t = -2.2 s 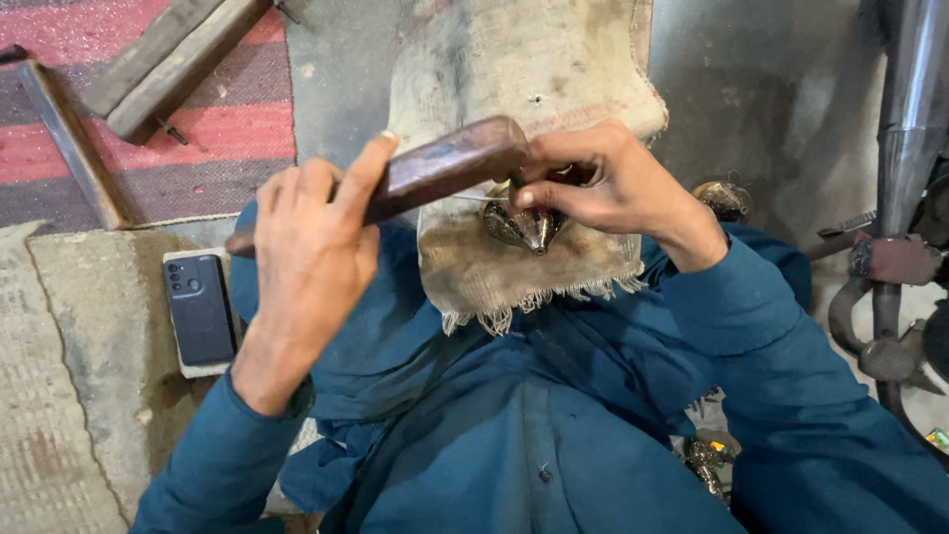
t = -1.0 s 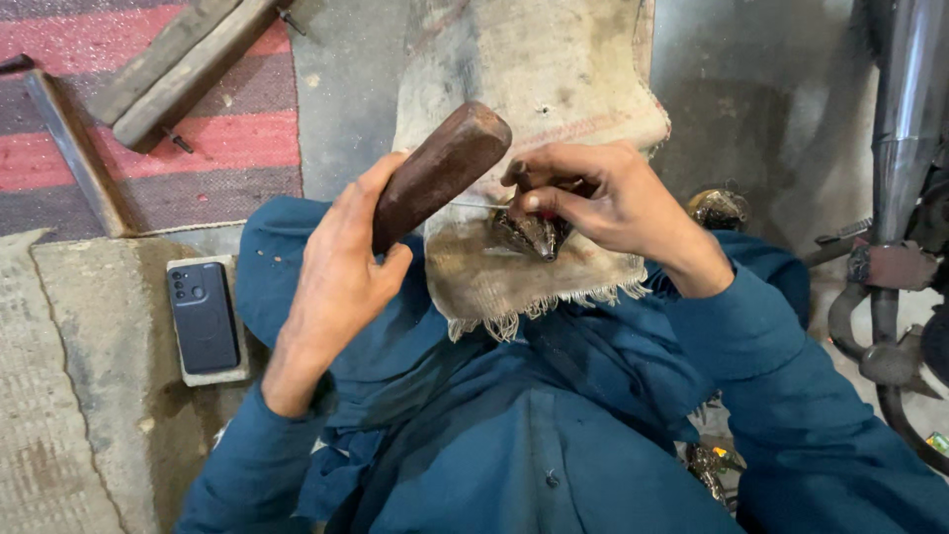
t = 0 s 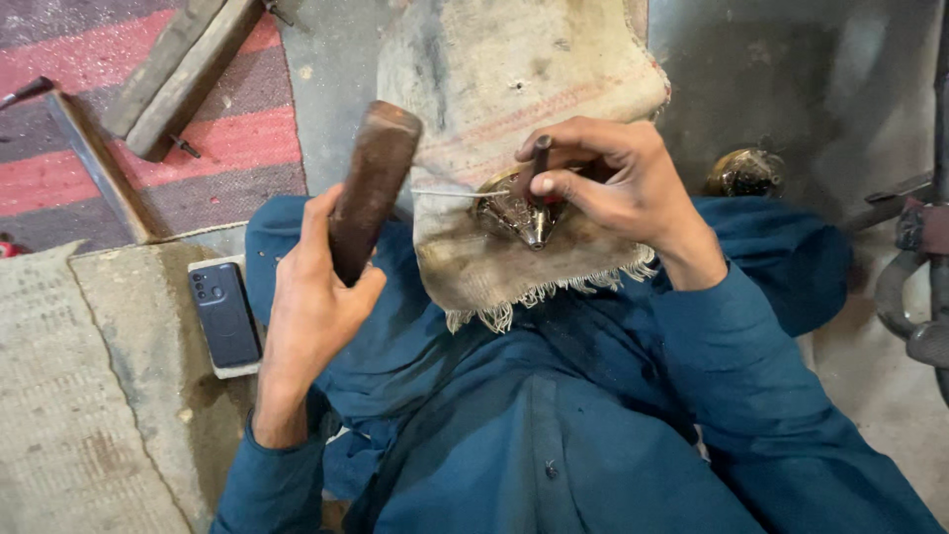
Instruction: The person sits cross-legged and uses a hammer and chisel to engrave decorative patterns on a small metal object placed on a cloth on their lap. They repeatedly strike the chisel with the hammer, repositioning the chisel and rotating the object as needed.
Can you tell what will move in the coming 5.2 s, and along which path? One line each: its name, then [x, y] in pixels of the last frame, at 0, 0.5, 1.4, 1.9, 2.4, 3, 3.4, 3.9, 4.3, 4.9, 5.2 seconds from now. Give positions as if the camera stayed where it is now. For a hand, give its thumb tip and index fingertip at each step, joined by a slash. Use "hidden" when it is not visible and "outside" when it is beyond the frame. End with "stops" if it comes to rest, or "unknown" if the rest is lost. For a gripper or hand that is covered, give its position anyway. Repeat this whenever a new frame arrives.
dark wooden mallet stick: [366, 205] [380, 153] [426, 160] [424, 160] [420, 157] [396, 169] [358, 176] [399, 188] [385, 218] [459, 355] [459, 355]
small steel chisel: [538, 165] [536, 168] [532, 172] [532, 175] [527, 184] [508, 176] [505, 180] [504, 180] [577, 119] [619, 178] [627, 177]
engraved brass cone: [522, 209] [522, 209] [522, 209] [522, 209] [522, 209] [522, 209] [522, 209] [522, 209] [522, 209] [544, 201] [536, 203]
left hand: [369, 264]/[338, 185] [378, 224]/[344, 116] [379, 217]/[393, 110] [369, 205]/[404, 98] [379, 199]/[405, 89] [392, 228]/[367, 141] [376, 228]/[329, 147] [357, 237]/[357, 141] [359, 277]/[365, 193] [532, 267]/[557, 196] [555, 242]/[545, 173]
right hand: [540, 185]/[530, 150] [532, 188]/[528, 150] [532, 195]/[529, 155] [536, 199]/[528, 168] [536, 196]/[523, 177] [520, 198]/[499, 154] [517, 203]/[493, 160] [511, 207]/[495, 163] [568, 136]/[562, 113] [619, 193]/[603, 176] [629, 187]/[615, 170]

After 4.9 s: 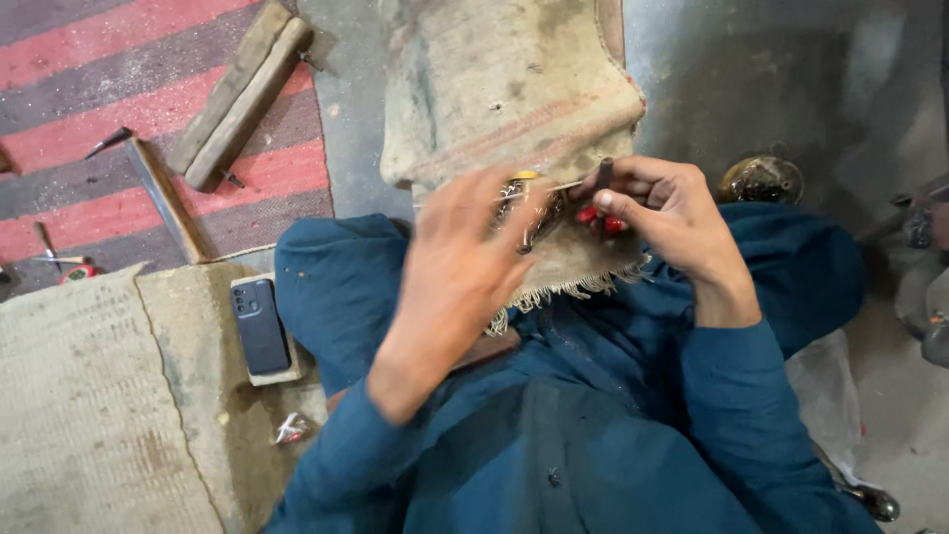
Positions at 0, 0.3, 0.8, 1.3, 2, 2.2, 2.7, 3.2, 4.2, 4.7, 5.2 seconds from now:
dark wooden mallet stick: [452, 360] [452, 360] [452, 360] [432, 377] [354, 217] [350, 201] [344, 200] [361, 202] [357, 191] [351, 199] [307, 205]
small steel chisel: [602, 185] [609, 183] [533, 176] [466, 184] [468, 185] [469, 184] [469, 186] [476, 190] [470, 183] [458, 186] [450, 191]
engraved brass cone: [525, 208] [519, 210] [500, 221] stops
left hand: [518, 270]/[529, 201] [540, 247]/[520, 180] [474, 296]/[449, 264] [430, 401]/[422, 373] [380, 274]/[342, 201] [368, 260]/[328, 168] [354, 244]/[318, 156] [346, 244]/[351, 163] [346, 239]/[350, 152] [378, 245]/[336, 176] [358, 227]/[316, 182]
right hand: [602, 199]/[588, 184] [610, 193]/[597, 177] [531, 198]/[522, 162] [471, 204]/[458, 170] [475, 205]/[464, 172] [479, 200]/[466, 167] [476, 213]/[466, 172] [482, 213]/[469, 179] [479, 207]/[463, 176] [466, 203]/[450, 171] [459, 216]/[442, 177]

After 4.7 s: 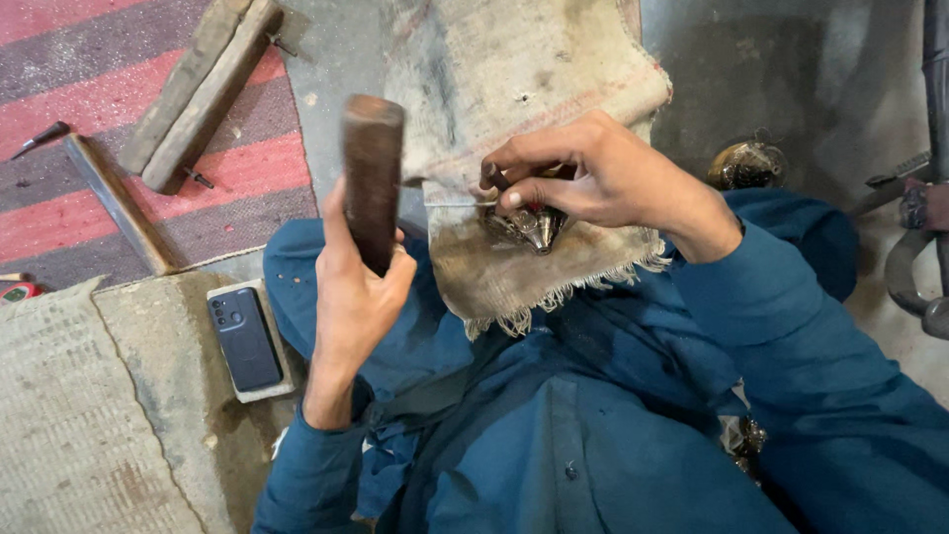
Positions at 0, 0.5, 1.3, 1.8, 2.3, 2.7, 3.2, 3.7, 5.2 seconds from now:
dark wooden mallet stick: [374, 200] [329, 209] [419, 174] [440, 172] [483, 137] [493, 127] [428, 143] [447, 137] [454, 322]
small steel chisel: [498, 182] [489, 189] [549, 175] [546, 181] [550, 178] [552, 179] [548, 181] [551, 170] [658, 206]
left hand: [398, 248]/[348, 175] [377, 230]/[330, 182] [390, 248]/[386, 130] [388, 213]/[438, 115] [423, 211]/[445, 83] [421, 201]/[451, 68] [371, 170]/[442, 81] [383, 198]/[421, 86] [459, 293]/[417, 231]
right hand: [507, 200]/[488, 166] [501, 215]/[480, 174] [549, 193]/[545, 157] [542, 198]/[545, 174] [547, 200]/[543, 166] [550, 201]/[544, 164] [547, 202]/[543, 175] [551, 189]/[540, 155] [651, 213]/[650, 188]

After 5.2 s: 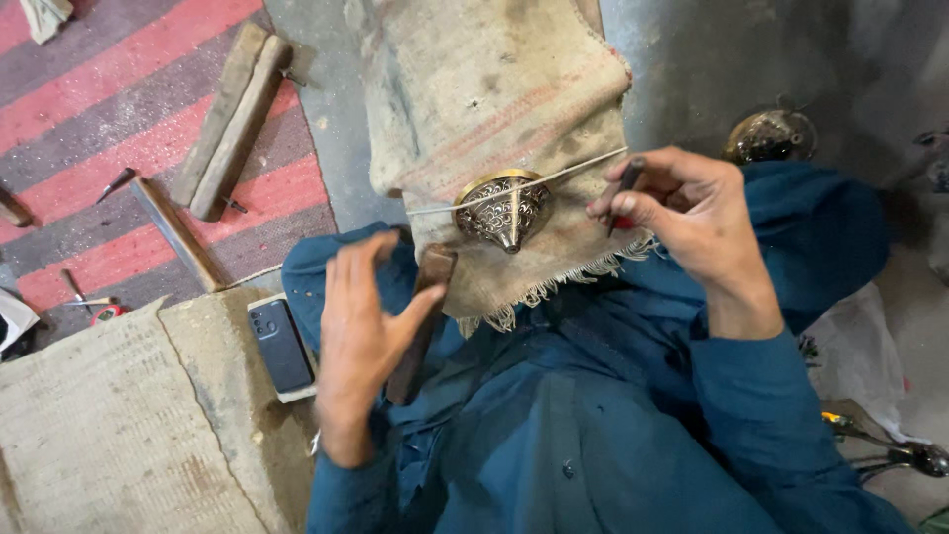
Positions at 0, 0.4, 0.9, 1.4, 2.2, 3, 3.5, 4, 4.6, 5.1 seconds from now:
dark wooden mallet stick: [420, 323] [393, 328] [393, 328] [393, 328] [327, 271] [297, 253] [282, 259] [278, 244] [258, 239] [281, 237]
small steel chisel: [624, 193] [684, 204] [609, 172] [467, 173] [429, 194] [435, 193] [442, 197] [437, 197] [436, 195] [443, 183]
left hand: [436, 294]/[389, 239] [522, 246]/[539, 178] [525, 240]/[480, 172] [441, 291]/[402, 258] [394, 301]/[363, 264] [365, 278]/[327, 211] [354, 271]/[307, 204] [352, 265]/[315, 197] [345, 260]/[308, 191] [366, 261]/[318, 193]
right hand: [617, 201]/[615, 175] [677, 204]/[682, 182] [603, 174]/[609, 128] [468, 200]/[453, 168] [440, 208]/[416, 176] [448, 211]/[423, 179] [455, 214]/[435, 190] [450, 213]/[421, 183] [448, 212]/[423, 192] [451, 202]/[424, 165]

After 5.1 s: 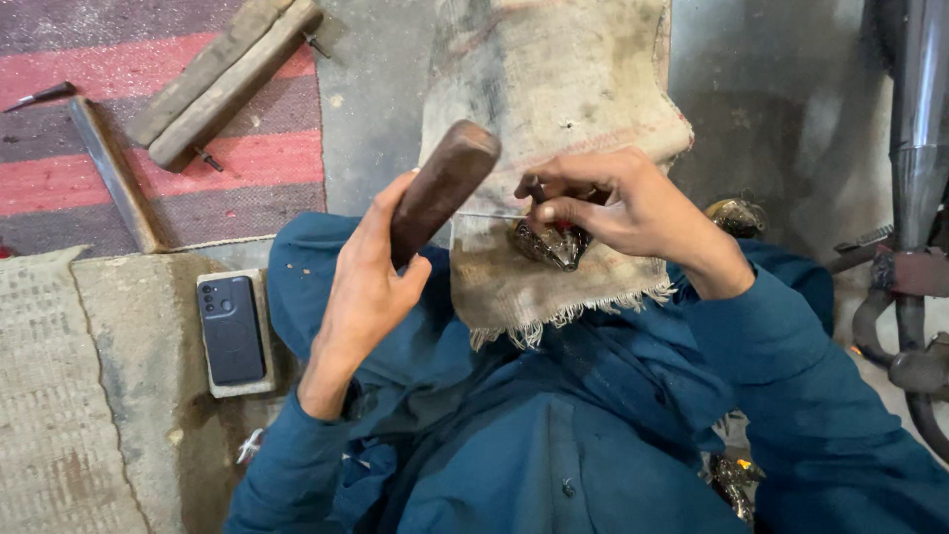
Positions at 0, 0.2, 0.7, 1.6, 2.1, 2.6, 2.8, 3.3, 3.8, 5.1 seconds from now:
dark wooden mallet stick: [427, 208] [406, 207] [409, 231] [422, 154] [475, 175] [469, 187] [470, 184] [470, 180] [458, 181] [435, 204]
small steel chisel: [537, 194] [533, 204] [567, 179] [574, 199] [576, 199] [575, 202] [576, 201] [572, 203] [575, 198] [607, 202]
left hand: [421, 253]/[405, 172] [417, 257]/[388, 176] [394, 277]/[388, 206] [436, 228]/[406, 129] [437, 234]/[472, 135] [429, 226]/[472, 135] [430, 222]/[470, 129] [443, 217]/[475, 120] [419, 226]/[460, 133] [420, 261]/[417, 175]
right hand: [541, 214]/[522, 173] [536, 215]/[523, 181] [570, 202]/[553, 170] [572, 218]/[568, 183] [571, 219]/[568, 186] [574, 222]/[567, 185] [573, 221]/[562, 185] [575, 217]/[568, 179] [574, 215]/[562, 179] [600, 217]/[601, 184]

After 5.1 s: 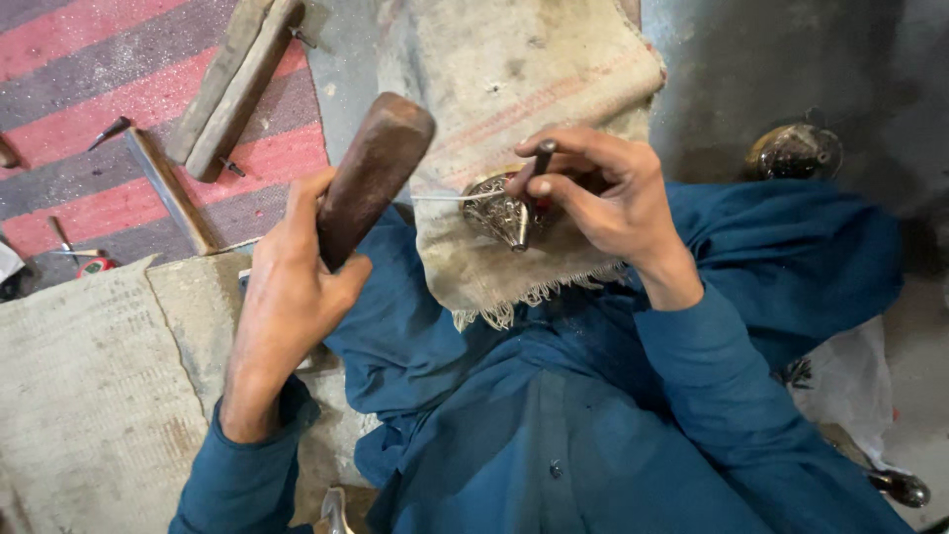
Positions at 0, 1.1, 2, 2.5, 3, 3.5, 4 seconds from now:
dark wooden mallet stick: [359, 196] [409, 151] [356, 166] [392, 147] [364, 156] [379, 136] [337, 182]
small steel chisel: [540, 168] [533, 177] [530, 178] [530, 176] [527, 176] [516, 172] [538, 150]
left hand: [355, 254]/[330, 170] [345, 203]/[394, 97] [343, 194]/[376, 104] [341, 181]/[384, 85] [342, 186]/[378, 89] [356, 205]/[347, 83] [317, 215]/[344, 131]
right hand: [537, 185]/[527, 149] [532, 185]/[527, 148] [530, 190]/[528, 167] [530, 191]/[520, 160] [526, 188]/[525, 172] [519, 189]/[506, 157] [540, 167]/[535, 138]

